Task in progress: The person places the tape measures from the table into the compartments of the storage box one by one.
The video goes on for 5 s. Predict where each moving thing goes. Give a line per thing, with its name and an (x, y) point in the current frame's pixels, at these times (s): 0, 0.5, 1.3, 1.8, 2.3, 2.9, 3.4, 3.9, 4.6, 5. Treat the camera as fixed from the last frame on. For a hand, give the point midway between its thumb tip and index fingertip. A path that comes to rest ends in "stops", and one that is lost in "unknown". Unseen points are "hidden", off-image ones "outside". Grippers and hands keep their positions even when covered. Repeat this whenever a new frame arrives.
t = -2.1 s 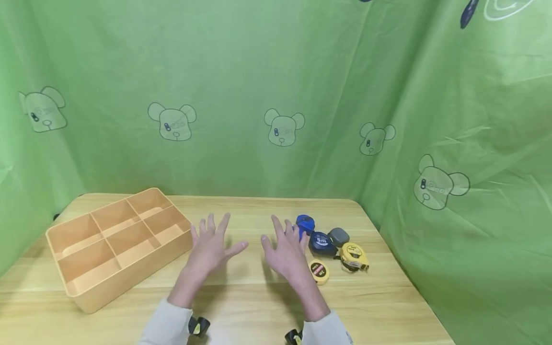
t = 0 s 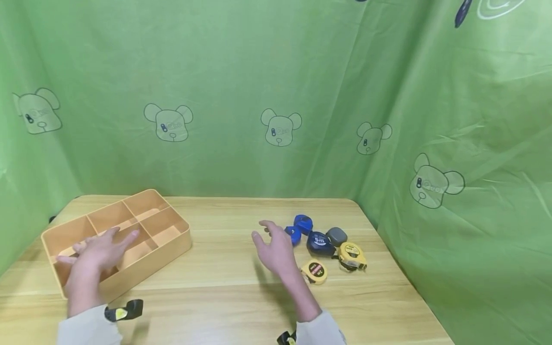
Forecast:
orange six-compartment storage box: (120, 243) (120, 243) (130, 243) (148, 240) (164, 240) (165, 240) (176, 239) (190, 239) (211, 239) (218, 240)
left hand: (143, 224) (143, 226) (150, 228) (161, 231) (172, 232) (172, 233) (182, 233) (196, 235) (219, 235) (224, 236)
right hand: (270, 225) (260, 227) (245, 222) (241, 224) (231, 225) (230, 229) (239, 231) (252, 235) (271, 240) (276, 240)

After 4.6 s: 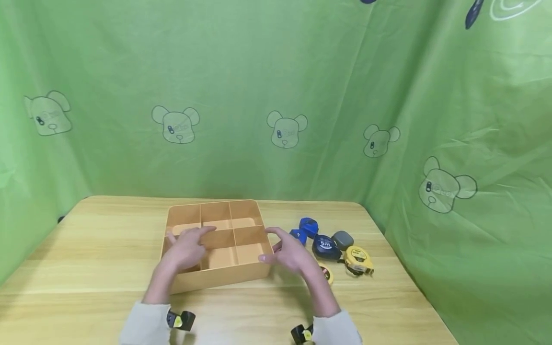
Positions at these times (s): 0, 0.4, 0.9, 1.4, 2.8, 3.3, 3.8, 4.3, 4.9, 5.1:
orange six-compartment storage box: (216, 241) (223, 242) (224, 243) (223, 243) (228, 244) (230, 245) (233, 247) (234, 249) stops
left hand: (224, 237) (229, 238) (220, 222) (179, 218) (195, 227) (198, 227) (201, 231) (202, 232) stops
right hand: (276, 242) (281, 243) (282, 243) (282, 244) (290, 227) (291, 231) (294, 234) (296, 237) (298, 241) (299, 242)

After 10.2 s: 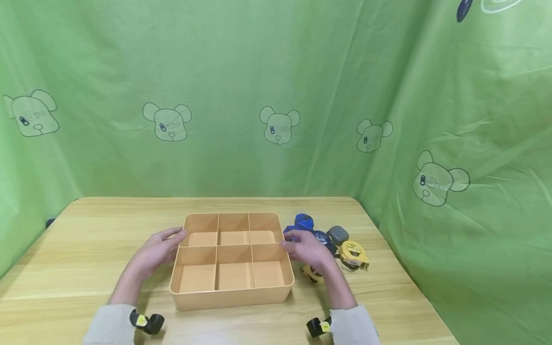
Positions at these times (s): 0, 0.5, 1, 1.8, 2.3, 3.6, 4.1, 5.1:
right hand: (296, 238) (307, 228) (310, 225) (304, 227) (302, 229) (305, 231) (303, 230) (306, 224)

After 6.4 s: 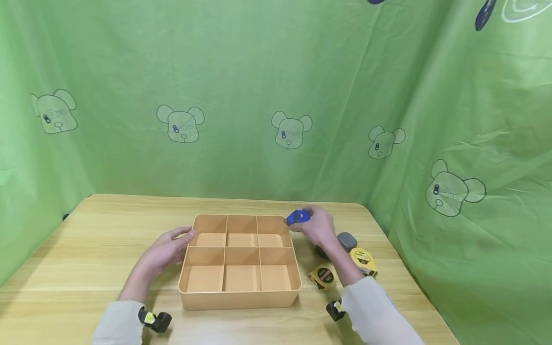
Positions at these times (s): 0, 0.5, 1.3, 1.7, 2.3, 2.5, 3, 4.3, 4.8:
small blue tape measure: (298, 218) (284, 215) (268, 212) (257, 211) (240, 213) (236, 215) (227, 216) (213, 221) (211, 225)
right hand: (310, 216) (296, 215) (279, 212) (269, 210) (253, 214) (248, 216) (240, 216) (226, 222) (224, 226)

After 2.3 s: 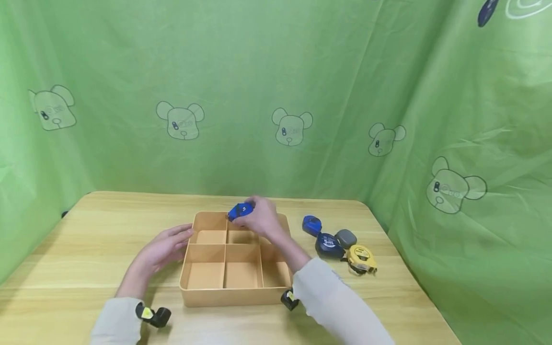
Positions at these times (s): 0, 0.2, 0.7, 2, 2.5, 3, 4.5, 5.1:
small blue tape measure: (241, 211) (237, 212) (227, 213) (214, 219) (211, 222) (211, 223) (208, 227) (207, 228)
right hand: (253, 212) (248, 214) (240, 214) (226, 220) (225, 223) (224, 226) (223, 230) (222, 231)

